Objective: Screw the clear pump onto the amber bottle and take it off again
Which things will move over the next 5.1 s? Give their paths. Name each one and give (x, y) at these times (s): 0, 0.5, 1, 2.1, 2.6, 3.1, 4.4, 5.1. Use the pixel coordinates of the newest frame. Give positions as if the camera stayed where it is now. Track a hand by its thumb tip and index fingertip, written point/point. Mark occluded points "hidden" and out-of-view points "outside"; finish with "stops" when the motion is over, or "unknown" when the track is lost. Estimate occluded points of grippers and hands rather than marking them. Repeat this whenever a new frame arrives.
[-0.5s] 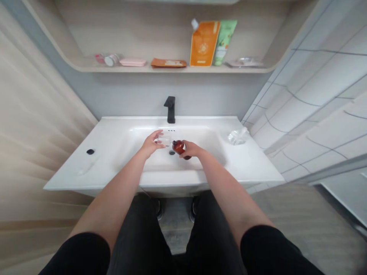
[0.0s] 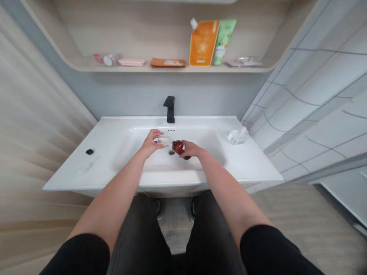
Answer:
amber bottle: (180, 148) (180, 148) (179, 149) (178, 143) (178, 141) (180, 138) (181, 137) (184, 137)
clear square bottle: (163, 141) (164, 139) (164, 136) (166, 126) (169, 121) (177, 114) (175, 114) (155, 145)
left hand: (166, 146)/(159, 133) (166, 145)/(160, 131) (166, 143)/(161, 128) (170, 135)/(167, 117) (173, 132)/(173, 113) (181, 127)/(186, 107) (179, 127)/(179, 106) (163, 152)/(152, 144)
right hand: (181, 157)/(179, 146) (180, 157)/(179, 146) (177, 156)/(176, 145) (175, 151)/(177, 138) (175, 149)/(178, 135) (176, 145)/(181, 131) (177, 145)/(181, 130) (178, 145)/(184, 131)

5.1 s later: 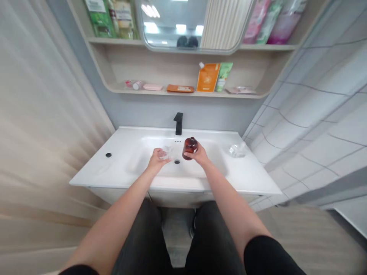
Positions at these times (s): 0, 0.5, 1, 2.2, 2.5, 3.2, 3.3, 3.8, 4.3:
amber bottle: (190, 148) (238, 159) (250, 160) stops
clear square bottle: (165, 153) hidden hidden (177, 162) stops
white pump with tube: hidden hidden hidden hidden hidden (162, 155) (163, 155) (165, 157) (171, 162)
right hand: (185, 154)/(190, 143) (229, 162)/(239, 153) (241, 164)/(260, 158) (172, 168)/(179, 160) (172, 169)/(178, 161) (173, 171)/(179, 162) (173, 171)/(178, 163) (175, 171)/(180, 162) (172, 172)/(176, 160)

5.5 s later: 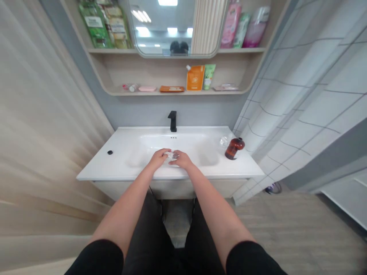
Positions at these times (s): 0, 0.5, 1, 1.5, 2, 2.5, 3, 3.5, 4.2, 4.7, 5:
clear square bottle: (174, 157) (174, 155) (174, 156) (174, 156) (174, 156) (173, 156) (171, 153) (139, 154) (105, 159) stops
white pump with tube: (169, 154) (168, 153) (168, 153) (167, 153) (167, 153) (167, 151) (166, 149) (133, 152) (98, 153) stops
left hand: (167, 156)/(171, 152) (167, 155)/(170, 149) (168, 155)/(170, 149) (168, 156)/(170, 151) (169, 155)/(169, 150) (169, 154)/(168, 147) (169, 151)/(167, 146) (143, 155)/(136, 150) (129, 156)/(119, 147) (169, 162)/(168, 159) (169, 161)/(167, 159)
right hand: (169, 164)/(171, 154) (170, 162)/(173, 153) (170, 162)/(173, 154) (170, 163)/(173, 154) (170, 162)/(173, 154) (169, 162)/(173, 154) (169, 156)/(171, 151) (171, 153)/(171, 157) (171, 153)/(173, 159) (173, 157)/(173, 157) (198, 155)/(199, 153)

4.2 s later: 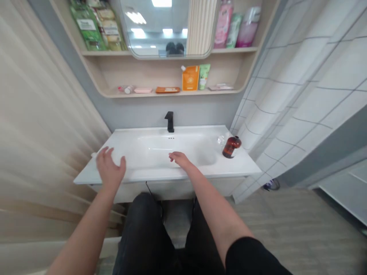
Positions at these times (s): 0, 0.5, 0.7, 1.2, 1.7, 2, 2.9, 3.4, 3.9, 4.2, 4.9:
clear square bottle: (221, 141) (221, 141) (221, 141) (221, 141) (221, 141) (221, 136) (175, 185) (187, 212) (186, 229) (180, 221) (178, 224)
white pump with tube: (227, 135) (227, 135) (227, 135) (227, 135) (227, 135) (223, 131) (177, 176) (186, 202) (183, 219) (178, 218) (170, 224)
left hand: (127, 158)/(117, 149) (168, 163)/(166, 160) (168, 162)/(166, 160) (168, 163)/(165, 162) (168, 163)/(165, 162) (168, 163)/(165, 162) (180, 191)/(172, 173) (179, 208)/(181, 187) (182, 220)/(185, 207) (184, 219)/(185, 205) (181, 223)/(183, 198)
right hand: (170, 154)/(171, 160) (171, 158)/(171, 158) (196, 155)/(197, 153) unknown

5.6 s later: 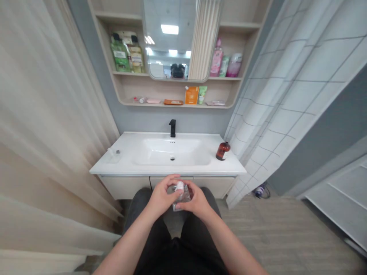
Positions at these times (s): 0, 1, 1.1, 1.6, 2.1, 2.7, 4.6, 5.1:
amber bottle: (222, 150) (222, 150) (222, 150) (222, 150) (222, 150) (222, 150) hidden (181, 146)
clear square bottle: (181, 198) (182, 195) (180, 196) (183, 194) (191, 179) (190, 174) (158, 152) (169, 142)
white pump with tube: (179, 186) (176, 180) (173, 180) (153, 179) (114, 168) (117, 168) (115, 163) (115, 163)
left hand: (182, 191)/(180, 176) (179, 183)/(176, 176) (176, 183)/(174, 175) (153, 179)/(148, 174) (118, 167)/(115, 167) (124, 166)/(120, 165) (164, 156)/(155, 147) (173, 146)/(168, 139)
right hand: (174, 209)/(178, 185) (176, 206)/(182, 185) (175, 207)/(181, 185) (177, 203)/(182, 184) (185, 184)/(190, 172) (184, 179)/(190, 167) unknown

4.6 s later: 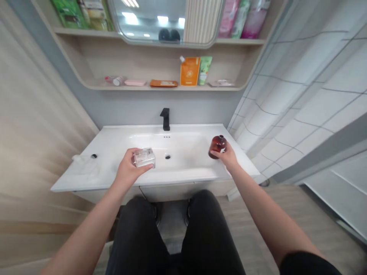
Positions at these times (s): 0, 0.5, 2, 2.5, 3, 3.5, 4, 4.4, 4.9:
clear square bottle: (144, 158) (162, 139) (164, 147) stops
left hand: (153, 166)/(140, 153) (167, 145)/(159, 136) (168, 153)/(165, 141) stops

